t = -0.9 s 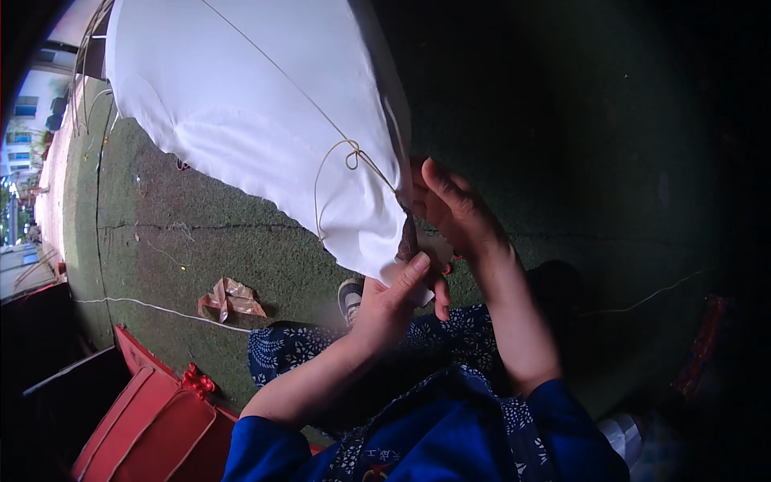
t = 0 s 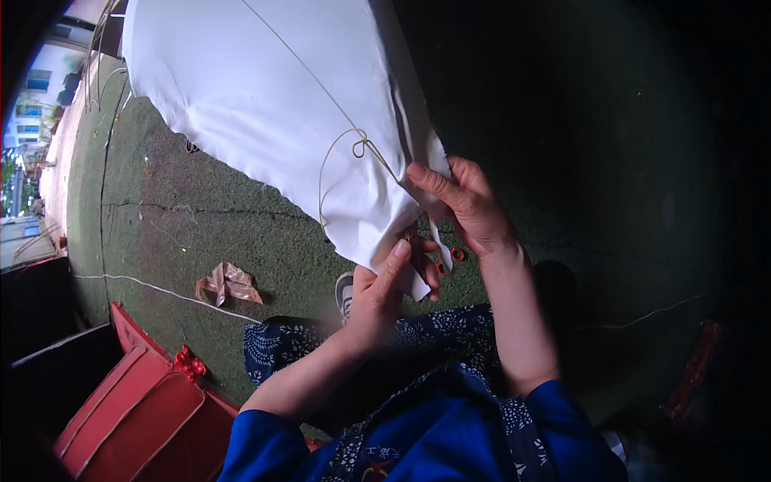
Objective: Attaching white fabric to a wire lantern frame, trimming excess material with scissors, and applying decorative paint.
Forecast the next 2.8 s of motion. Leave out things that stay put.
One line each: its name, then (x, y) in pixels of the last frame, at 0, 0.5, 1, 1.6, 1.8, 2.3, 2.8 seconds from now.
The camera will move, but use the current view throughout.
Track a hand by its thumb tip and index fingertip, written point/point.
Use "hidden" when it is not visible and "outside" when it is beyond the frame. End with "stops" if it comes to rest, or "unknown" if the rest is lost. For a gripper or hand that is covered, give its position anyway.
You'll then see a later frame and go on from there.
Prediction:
wire lantern frame covered in white fabric: (301, 114) (297, 110) (282, 102) (279, 101) (286, 102) (280, 109) (279, 109)
left hand: (398, 240)/(424, 230) (400, 245)/(415, 220) (408, 247)/(429, 242) (410, 249)/(424, 226) (411, 248)/(424, 223) (362, 244)/(369, 221) (394, 245)/(392, 219)
right hand: (420, 168)/(407, 176) (420, 168)/(399, 174) (412, 115)/(413, 103) (425, 190)/(423, 149) (437, 168)/(428, 150) (401, 205)/(424, 206) (405, 192)/(417, 183)

